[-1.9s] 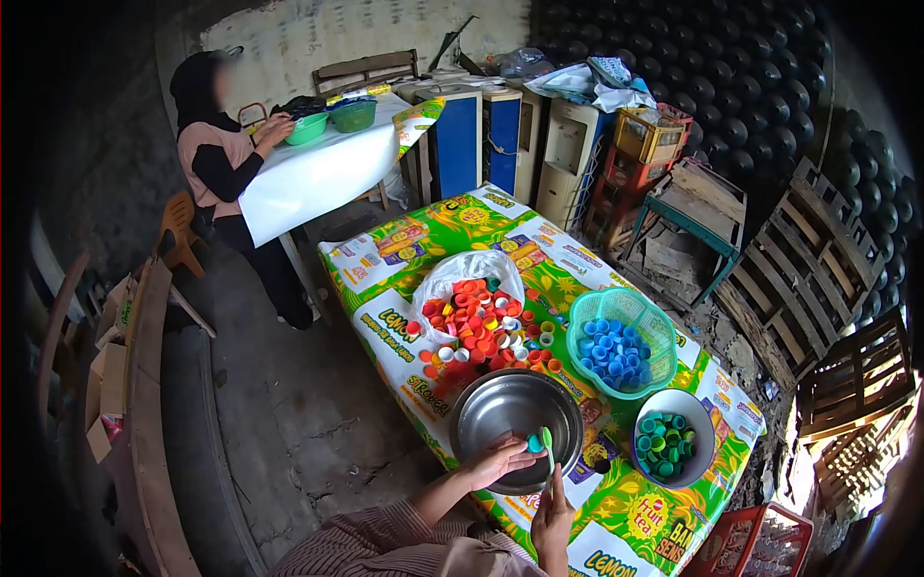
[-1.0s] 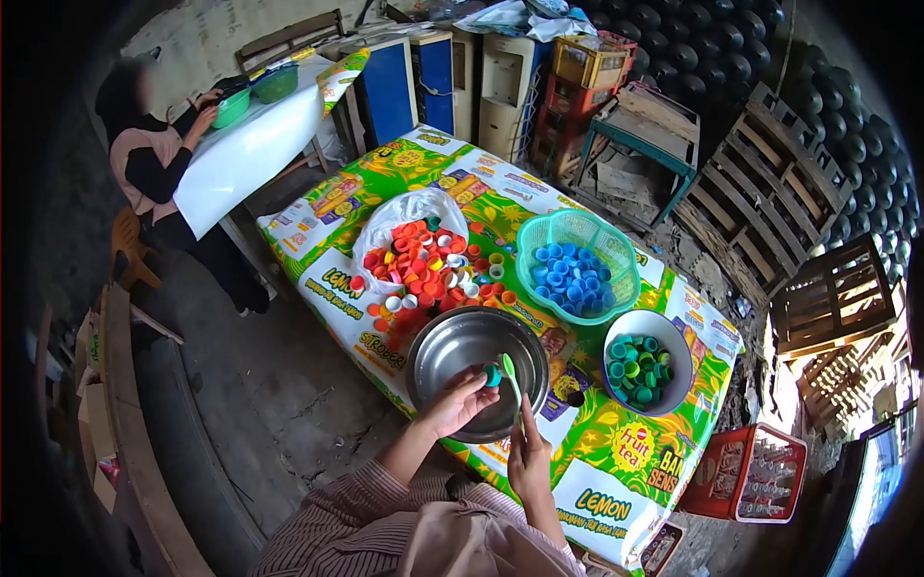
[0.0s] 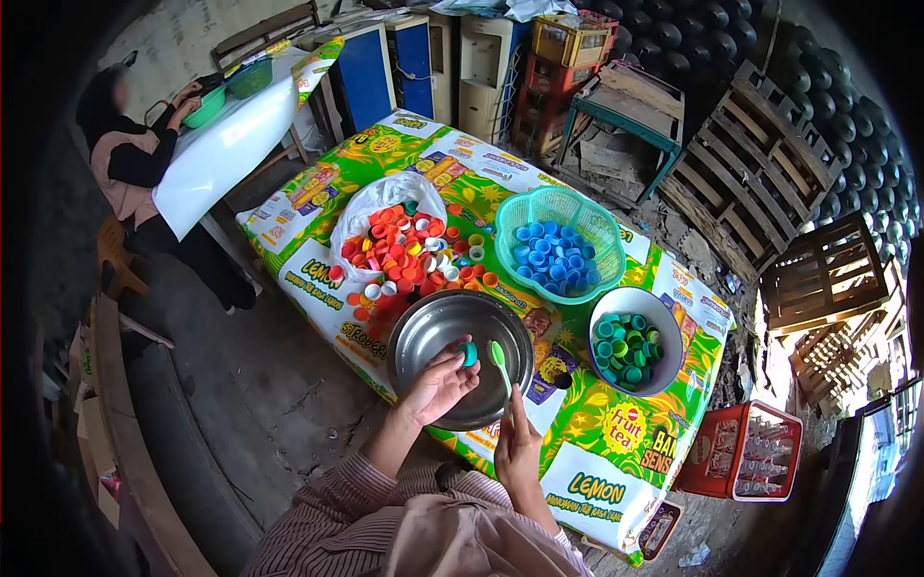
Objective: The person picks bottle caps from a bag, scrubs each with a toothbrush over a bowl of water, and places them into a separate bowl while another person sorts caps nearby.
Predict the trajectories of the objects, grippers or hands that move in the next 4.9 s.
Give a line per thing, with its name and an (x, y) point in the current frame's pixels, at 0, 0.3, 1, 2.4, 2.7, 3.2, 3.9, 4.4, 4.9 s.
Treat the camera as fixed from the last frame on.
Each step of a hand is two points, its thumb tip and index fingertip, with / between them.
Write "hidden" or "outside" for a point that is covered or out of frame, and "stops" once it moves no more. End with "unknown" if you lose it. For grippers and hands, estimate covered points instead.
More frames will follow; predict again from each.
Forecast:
green and white toothbrush: (505, 375) (491, 379) (509, 384) (513, 380) (515, 382) (507, 374) (501, 377) (492, 372) (632, 323)
teal green bottle cap: (468, 353) (467, 354) (466, 354) (475, 347) (475, 350) (477, 359) (463, 355) (487, 386) hidden
left hand: (457, 355)/(468, 341) (454, 354)/(469, 341) (449, 351)/(473, 339) (461, 350)/(478, 330) (461, 350)/(473, 335) (459, 352)/(472, 340) (441, 347)/(453, 346) (482, 381)/(477, 366) (475, 401)/(483, 383)
right hand: (499, 422)/(511, 385) (497, 426)/(512, 388) (511, 426)/(521, 391) (507, 426)/(518, 391) (510, 422)/(526, 389) (508, 417)/(521, 381) (507, 420)/(514, 385) (477, 410)/(501, 370) (597, 346)/(620, 332)

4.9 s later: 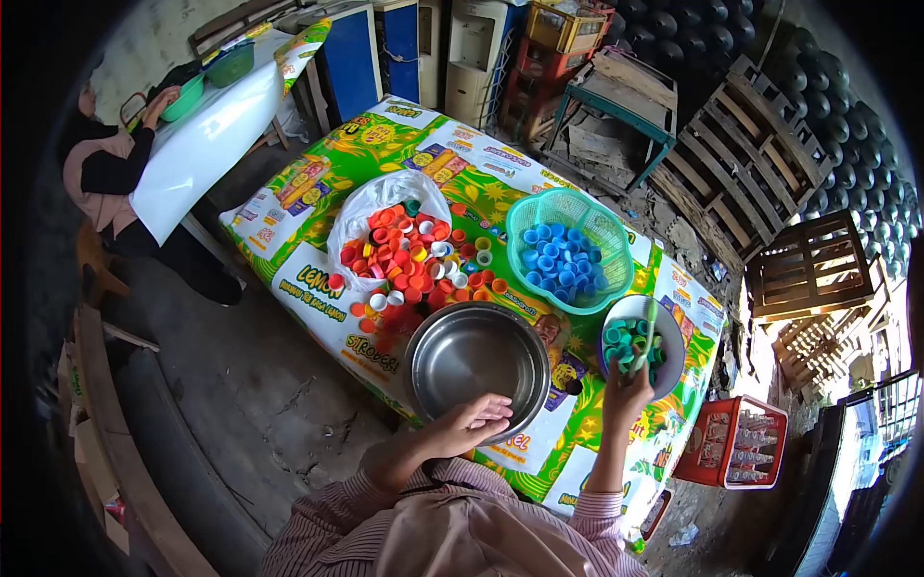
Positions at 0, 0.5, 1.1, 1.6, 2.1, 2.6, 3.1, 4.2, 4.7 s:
green and white toothbrush: (647, 339) (564, 368) (490, 370) (470, 365) (468, 366) (490, 364) (567, 405) (540, 404) (523, 385)
turquoise blue bottle cap: hidden hidden hidden hidden (402, 226) (360, 206) (477, 380) (500, 372) (497, 374)
left hand: (504, 423)/(508, 402) (451, 359)/(458, 339) (392, 247)/(400, 232) (382, 238)/(402, 225) (397, 232)/(400, 222) (358, 213)/(360, 196) (474, 392)/(497, 353) (487, 366)/(499, 371) (484, 372)/(496, 372)
right hand: (614, 361)/(635, 347) (540, 395)/(567, 371) (471, 394)/(491, 373) (450, 388)/(471, 370) (451, 388)/(470, 368) (468, 388)/(486, 369) (542, 426)/(558, 406) (538, 446)/(556, 416) (526, 426)/(534, 396)

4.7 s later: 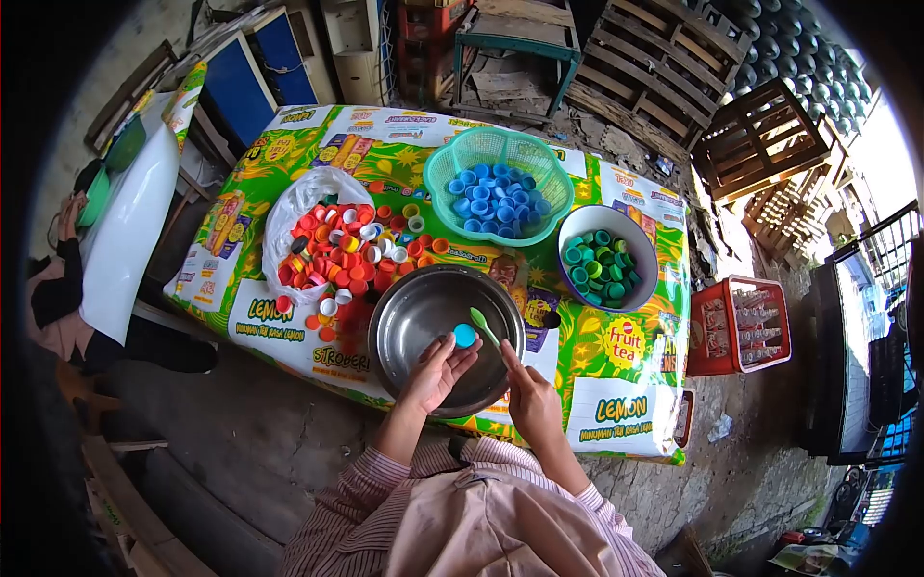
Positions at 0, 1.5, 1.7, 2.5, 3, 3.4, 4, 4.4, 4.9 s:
green and white toothbrush: (492, 336) (501, 339) (501, 338) (498, 345) (500, 348) (491, 356) (494, 357) stops
turquoise blue bottle cap: (463, 335) (464, 337) (467, 343) (472, 353) (455, 342) stops
left hand: (449, 337)/(462, 333) (445, 337)/(462, 333) (453, 345)/(462, 345) (459, 356)/(467, 349) (443, 345)/(451, 334) (449, 352)/(456, 337) (456, 359)/(452, 339) (456, 358)/(452, 339) (456, 351)/(451, 336)
right hand: (512, 378)/(507, 344) (516, 381)/(516, 347) (517, 382)/(515, 346) (520, 384)/(515, 347) (510, 394)/(510, 357) (506, 400)/(505, 364) (519, 395)/(515, 360) (530, 385)/(519, 351) (528, 386)/(515, 355)

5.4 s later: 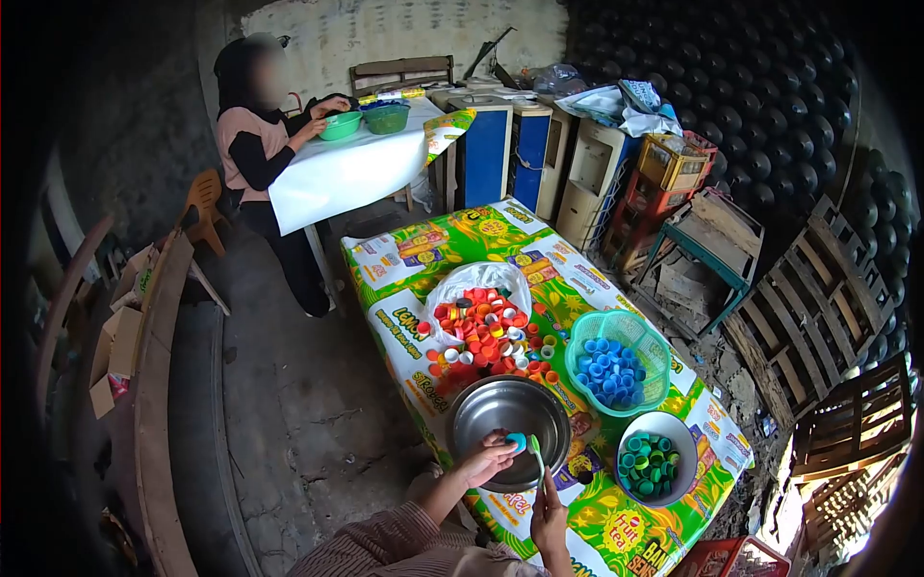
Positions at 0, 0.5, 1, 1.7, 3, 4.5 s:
green and white toothbrush: (540, 462) (540, 463) (530, 461) (515, 450) (518, 454) (535, 462)
turquoise blue bottle cap: (515, 443) (514, 444) (515, 443) (509, 427) (508, 437) (507, 424)
left hand: (510, 446)/(512, 431) (508, 440)/(514, 432) (508, 438)/(523, 437) (502, 429)/(513, 422) (501, 427)/(516, 434) (502, 434)/(516, 412)
right hand: (540, 495)/(549, 470) (539, 498)/(549, 471) (527, 497)/(539, 470) (517, 488)/(529, 462) (511, 487)/(523, 462) (537, 500)/(545, 474)

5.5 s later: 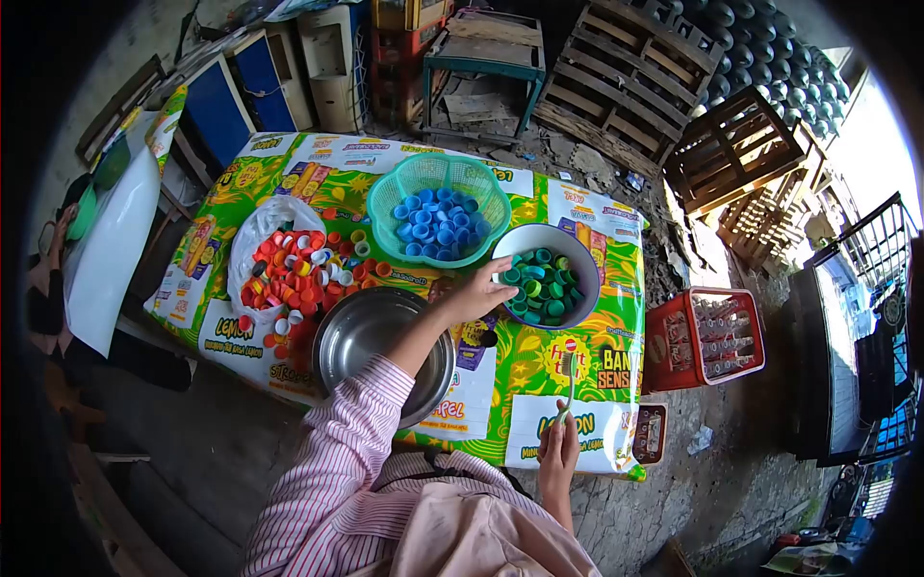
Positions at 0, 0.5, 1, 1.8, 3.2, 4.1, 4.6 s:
green and white toothbrush: (570, 389) (443, 344) (378, 340) (358, 338) (370, 342) (396, 345) (474, 372)
teal green bottle cap: hidden hidden hidden hidden (281, 261) (268, 271) (382, 358)
left hand: (511, 285)/(511, 260) (281, 268)/(281, 257) (277, 272)/(283, 264) (298, 272)/(294, 254) (282, 267)/(285, 254) (265, 262)/(271, 262) (384, 369)/(388, 339)
right hand: (558, 423)/(558, 403) (429, 382)/(439, 362) (363, 373)/(375, 355) (343, 369)/(354, 352) (355, 375)/(367, 357) (382, 379)/(392, 359) (463, 405)/(468, 384)

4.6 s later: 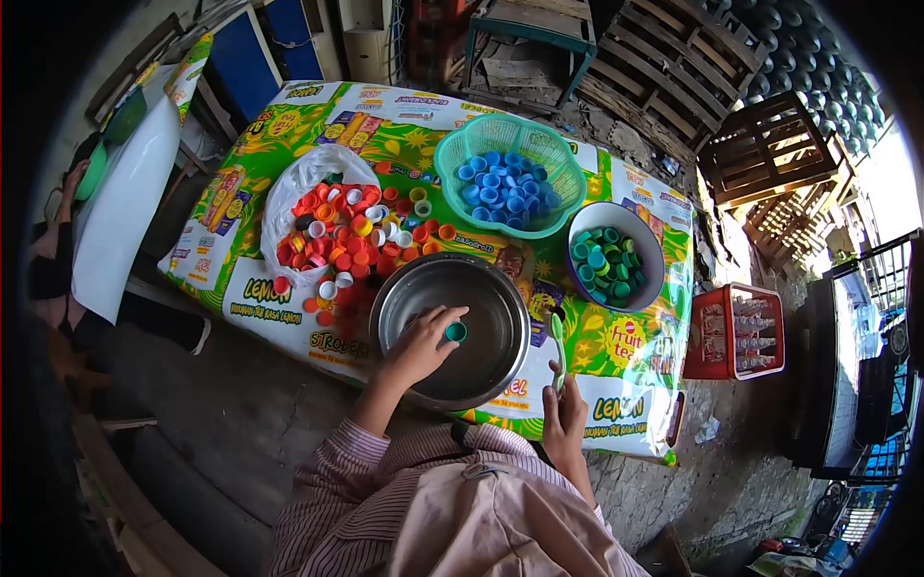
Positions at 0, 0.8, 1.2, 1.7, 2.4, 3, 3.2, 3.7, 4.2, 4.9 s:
green and white toothbrush: (560, 353) (567, 363) (539, 342) (477, 345) (487, 345) (490, 328) (496, 333) (488, 342) (491, 337) (490, 353)
teal green bottle cap: (455, 332) (456, 333) (468, 325) (461, 326) (460, 328) (458, 313) (459, 318) (461, 336) (460, 337) (458, 346)
left hand: (455, 344)/(464, 311) (458, 342)/(454, 333) (454, 327)/(462, 325) (444, 333)/(453, 331) (444, 330)/(462, 327) (441, 314)/(457, 312) (444, 324)/(461, 317) (446, 339)/(459, 334) (451, 345)/(455, 343) (445, 348)/(451, 340)
right hand: (548, 387)/(551, 365) (560, 400)/(562, 376) (549, 387)/(557, 349) (514, 386)/(500, 350) (512, 392)/(506, 355) (507, 384)/(505, 344) (512, 385)/(514, 345) (511, 396)/(505, 356) (517, 386)/(510, 350) (514, 401)/(511, 361)

